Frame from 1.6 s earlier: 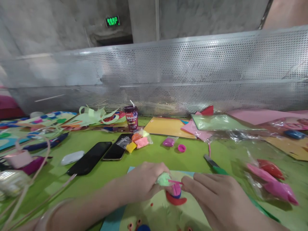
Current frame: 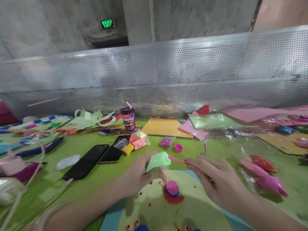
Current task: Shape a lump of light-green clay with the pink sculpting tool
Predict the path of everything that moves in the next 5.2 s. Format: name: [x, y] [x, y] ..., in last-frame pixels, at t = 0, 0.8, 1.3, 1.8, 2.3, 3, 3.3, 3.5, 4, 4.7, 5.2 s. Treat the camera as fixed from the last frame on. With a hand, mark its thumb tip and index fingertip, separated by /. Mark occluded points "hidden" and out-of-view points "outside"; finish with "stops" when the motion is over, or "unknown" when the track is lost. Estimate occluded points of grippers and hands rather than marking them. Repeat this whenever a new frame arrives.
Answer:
light-green clay in plastic wrap: [159, 161] [158, 164] [157, 165] [163, 170] [159, 165] [163, 183] [163, 182] [162, 178] [161, 176] [164, 191] [166, 188]
pink sculpting tool: [190, 164] [189, 163] [187, 166] [177, 181] [189, 164] [179, 182] [180, 179] [182, 177] [185, 171] [184, 182] [183, 192]
left hand: [166, 171]/[161, 169] [153, 146]/[169, 167] [154, 147]/[165, 171] [175, 187]/[169, 184] [169, 176]/[172, 181] [173, 198]/[168, 194] [180, 200]/[172, 194] [176, 189]/[170, 196] [169, 167]/[170, 186] [180, 219]/[174, 202] [174, 212]/[171, 196]
right hand: [196, 165]/[187, 165] [196, 163]/[190, 166] [193, 165]/[188, 170] [185, 179]/[179, 184] [195, 165]/[190, 169] [183, 179]/[186, 193] [191, 192]/[183, 200] [186, 187]/[180, 197] [193, 170]/[190, 178] [192, 210]/[181, 216] [195, 194]/[194, 205]

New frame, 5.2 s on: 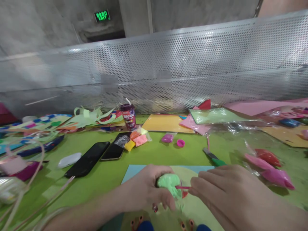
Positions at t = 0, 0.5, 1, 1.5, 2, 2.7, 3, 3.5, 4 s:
light-green clay in plastic wrap: [170, 184] [166, 179] [171, 200] [171, 191] [166, 180] [163, 172] [166, 181] [168, 188] [167, 177]
pink sculpting tool: [188, 188] [194, 176] [191, 182] [189, 189] [215, 160] [215, 183] [206, 182] [198, 187] [195, 172]
left hand: [178, 209]/[175, 193] [173, 194]/[171, 187] outside/[180, 210] [185, 221]/[172, 202] [177, 192]/[175, 189] [164, 162]/[173, 183] [166, 177]/[178, 186] [193, 230]/[188, 191] [185, 201]/[178, 185]
right hand: [201, 190]/[199, 201] [203, 179]/[205, 189] [196, 201]/[193, 210] [204, 186]/[195, 198] [217, 157]/[214, 164] [206, 183]/[195, 183] [198, 182]/[187, 192] [184, 185]/[178, 196] [182, 179]/[178, 182]

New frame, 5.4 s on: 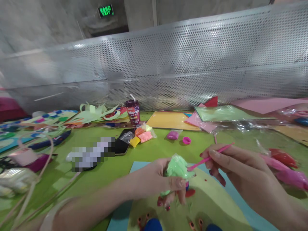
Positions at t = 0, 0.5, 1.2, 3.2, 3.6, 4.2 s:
light-green clay in plastic wrap: [178, 169] [176, 173] [174, 175] hidden [120, 134] [174, 161]
pink sculpting tool: [210, 158] [207, 156] [202, 173] [210, 155] [207, 157] [244, 178]
left hand: [189, 181]/[183, 186] [188, 175]/[185, 184] [195, 179]/[189, 186] unknown
right hand: [211, 153]/[207, 159] [205, 153]/[201, 168] [188, 175]/[184, 188] [213, 146]/[213, 161] [208, 149]/[208, 166] [232, 172]/[218, 176]

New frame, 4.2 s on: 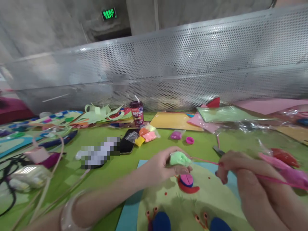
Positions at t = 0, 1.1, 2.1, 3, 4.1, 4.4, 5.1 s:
light-green clay in plastic wrap: [180, 159] [181, 179] [182, 175] [182, 179] [181, 186] [182, 189] [177, 187]
pink sculpting tool: [245, 172] [204, 183] [258, 202] [227, 185] [235, 188] [226, 189] [207, 193]
left hand: [190, 172]/[188, 160] [198, 193]/[197, 180] [193, 186]/[192, 176] [195, 193]/[194, 182] [197, 204]/[192, 191] [199, 209]/[192, 194] [195, 201]/[191, 191]
right hand: [235, 168]/[222, 171] [198, 181]/[192, 192] [250, 198]/[229, 199] [216, 180]/[206, 186] [229, 188]/[222, 204] [216, 185]/[212, 203] [195, 190]/[186, 199]

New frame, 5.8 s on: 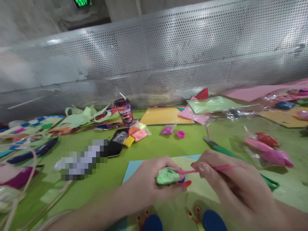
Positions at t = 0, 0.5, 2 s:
pink sculpting tool: [209, 169] [204, 162] [211, 173]
left hand: [186, 189]/[180, 176] [179, 183]/[177, 172] [177, 181]/[176, 175]
right hand: [203, 168]/[201, 180] [198, 156]/[215, 188] [206, 171]/[197, 185]

